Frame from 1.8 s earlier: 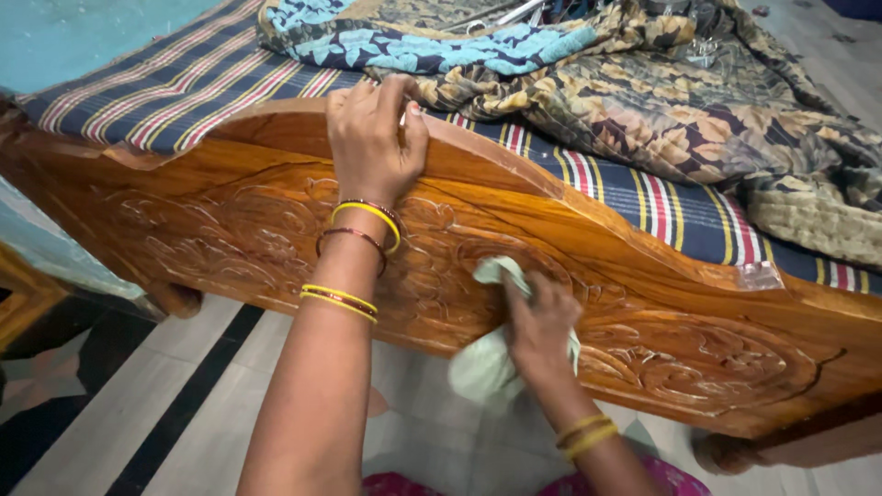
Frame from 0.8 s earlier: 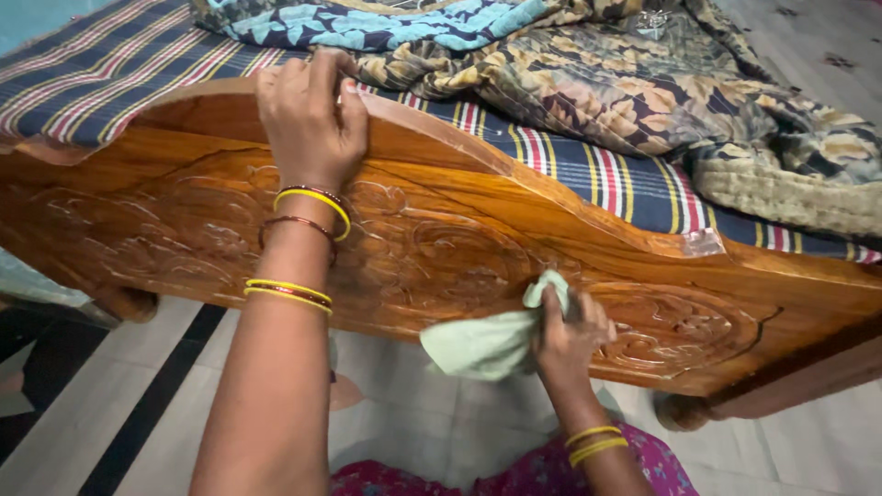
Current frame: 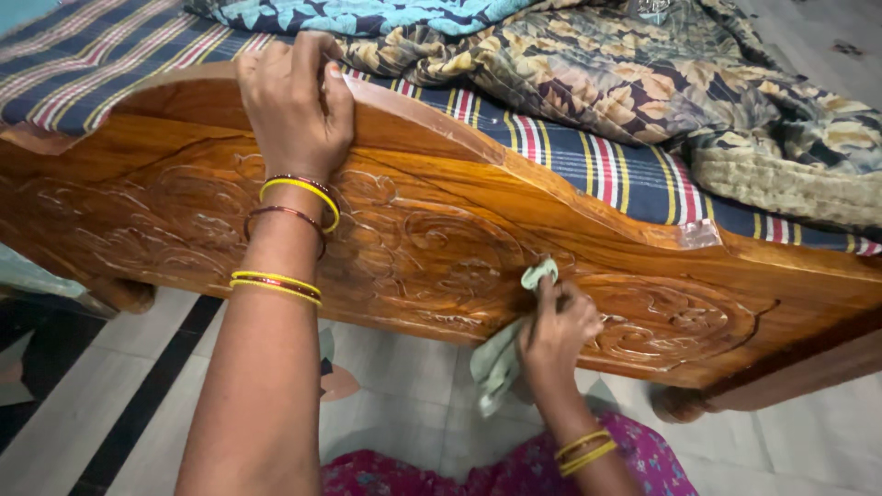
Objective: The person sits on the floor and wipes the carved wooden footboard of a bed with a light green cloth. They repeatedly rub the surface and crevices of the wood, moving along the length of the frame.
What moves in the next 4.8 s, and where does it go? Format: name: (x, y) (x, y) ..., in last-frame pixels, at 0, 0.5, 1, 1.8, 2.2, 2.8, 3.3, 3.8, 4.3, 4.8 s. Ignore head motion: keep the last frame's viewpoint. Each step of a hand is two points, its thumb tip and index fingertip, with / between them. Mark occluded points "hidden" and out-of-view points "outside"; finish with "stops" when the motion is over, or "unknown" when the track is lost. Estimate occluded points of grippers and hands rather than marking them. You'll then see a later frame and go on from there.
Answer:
light green cloth: (507, 344) (524, 348) (547, 351) (584, 348) (524, 332) (391, 394) (443, 275) (381, 255) (477, 260) (341, 216)
left hand: (330, 68)/(331, 61) (331, 70)/(332, 63) (328, 73)/(329, 65) (321, 71)/(324, 64) (341, 69)/(326, 35) (362, 339)/(378, 334) (531, 255)/(477, 230) (403, 239)/(375, 211) (525, 285)/(476, 231) (357, 198)/(328, 177)
right hand: (536, 315)/(545, 269) (549, 322)/(566, 281) (577, 320)/(579, 280) (618, 324)/(625, 285) (534, 320)/(527, 290) (489, 212)/(489, 206) (436, 93)/(453, 122) (436, 94)/(461, 128) (437, 91)/(462, 127) (440, 91)/(468, 129)

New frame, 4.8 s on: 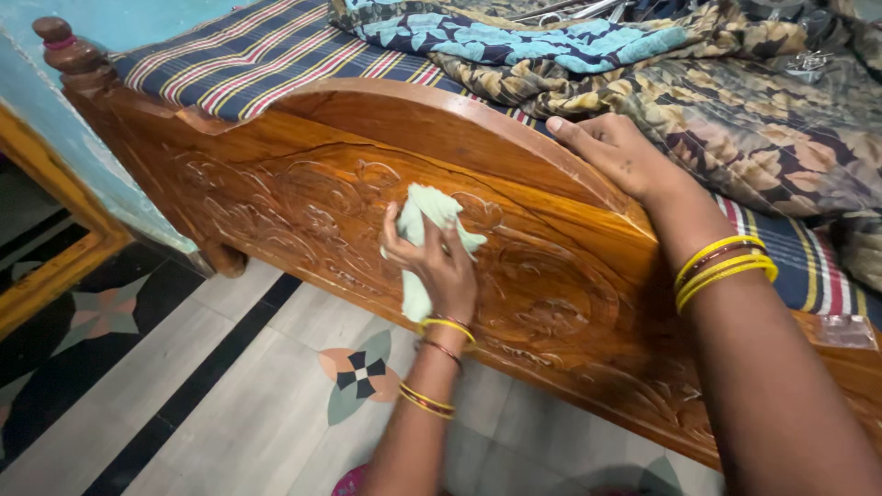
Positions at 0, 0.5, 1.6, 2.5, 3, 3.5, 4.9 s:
light green cloth: (427, 237) (459, 279) (419, 237) (404, 231) (418, 283) (384, 253) (360, 254)
left hand: (447, 221)/(422, 196) (463, 282)/(458, 265) (418, 214)/(408, 196) (397, 220)/(391, 195) (449, 265)/(445, 260) (397, 251)/(384, 235) (396, 249)/(399, 219)
right hand: (553, 127)/(572, 169) (570, 118)/(575, 163) (569, 128)/(579, 169) (566, 130)/(575, 173) (564, 132)/(562, 160) (568, 130)/(568, 160) (585, 104)/(583, 150)

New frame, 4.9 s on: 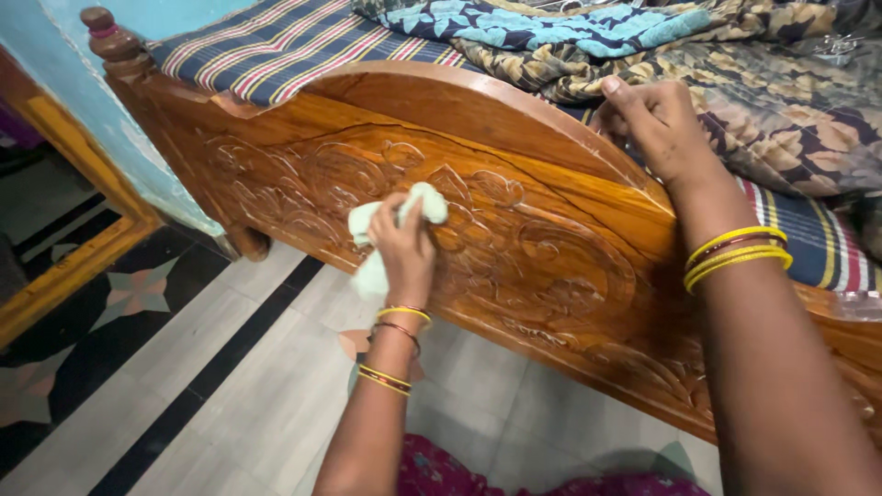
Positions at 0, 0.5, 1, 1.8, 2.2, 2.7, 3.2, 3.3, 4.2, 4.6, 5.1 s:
light green cloth: (386, 231) (468, 274) (485, 306) (523, 335) (440, 331) (556, 344) (511, 348) (550, 358) (531, 381) (478, 340) (524, 355)
left hand: (420, 228)/(424, 198) (443, 228)/(435, 212) (516, 287)/(513, 281) (515, 307)/(503, 310) (456, 299)/(448, 304) (542, 328)/(538, 324) (551, 332)/(546, 325) (548, 336)/(548, 333) (499, 340)/(499, 331) (525, 346)/(510, 326) (515, 357)/(533, 336)
right hand: (610, 82)/(607, 129) (614, 81)/(605, 126) (607, 82)/(601, 126) (607, 78)/(599, 123) (603, 80)/(594, 128) (605, 82)/(594, 131) (601, 80)/(592, 130) (600, 82)/(591, 129) (597, 80)/(587, 129) stops

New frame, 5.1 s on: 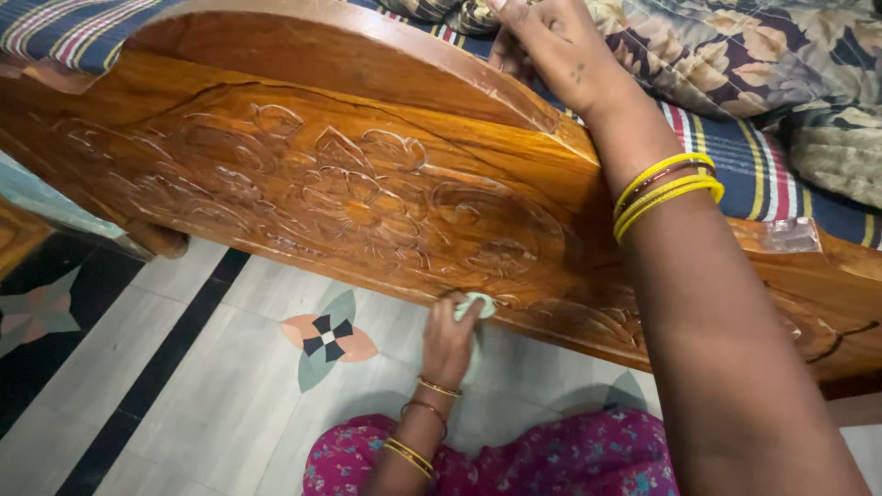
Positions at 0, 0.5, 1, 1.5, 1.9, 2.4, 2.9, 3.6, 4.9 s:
light green cloth: (473, 320) (481, 330) (497, 396) (608, 338) (579, 363) (620, 365) (635, 357) (615, 385) (625, 400)
left hand: (464, 323)/(479, 299) (471, 317)/(472, 294) (473, 384)/(486, 348) outside/(508, 490) outside (639, 372)/(686, 342) (499, 75)/(472, 62) (485, 65)/(469, 58) (485, 257)/(479, 210)
right hand: (504, 7)/(499, 64) outside/(542, 36) (527, 389)/(508, 383) (580, 335)/(606, 318) (586, 376)/(580, 356) (641, 355)/(656, 343) (639, 352)/(671, 337) (650, 339)/(659, 337) (645, 381)/(655, 350)

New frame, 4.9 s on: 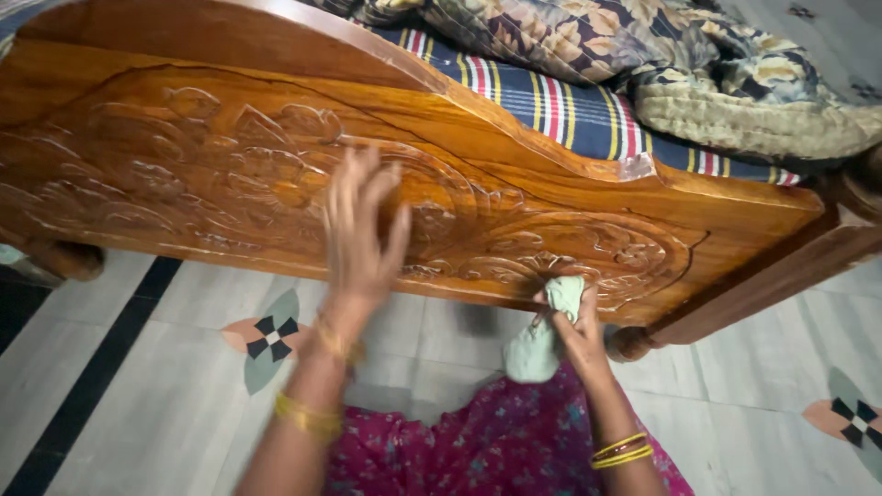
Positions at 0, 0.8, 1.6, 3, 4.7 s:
light green cloth: (543, 333) (554, 324) (550, 318) (562, 320) (494, 314)
left hand: (405, 210)/(394, 170) (418, 320)/(422, 305) (371, 60)/(352, 42) (369, 57)/(350, 33) (319, 31)/(318, 33)
right hand: (557, 314)/(560, 287) (576, 290)/(569, 271) (567, 285)/(572, 276) (584, 289)/(593, 282) (525, 277)/(529, 281)

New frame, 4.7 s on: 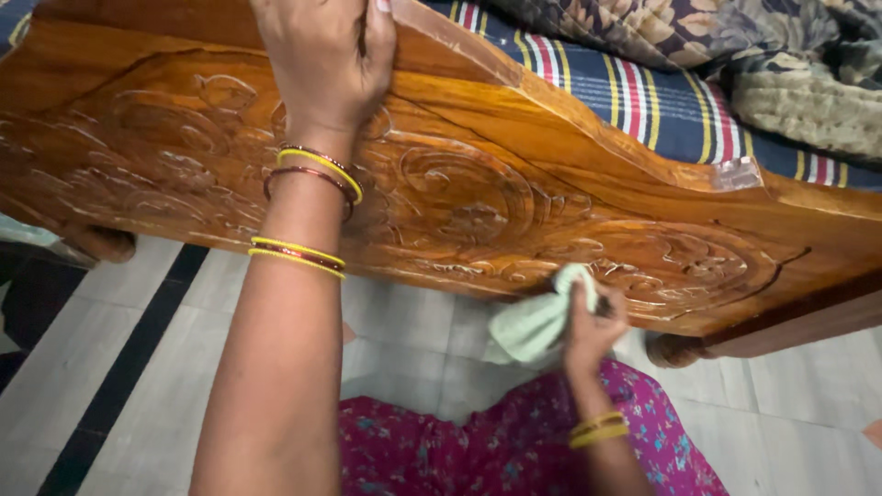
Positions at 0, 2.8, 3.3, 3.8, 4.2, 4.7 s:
light green cloth: (540, 320) (521, 346) (530, 331) (584, 351) (640, 350) (665, 334)
right hand: (577, 283)/(581, 286) (561, 305)/(564, 306) (560, 309)/(564, 312) (611, 318)/(618, 317) (678, 327)/(683, 325) (706, 319)/(714, 320)

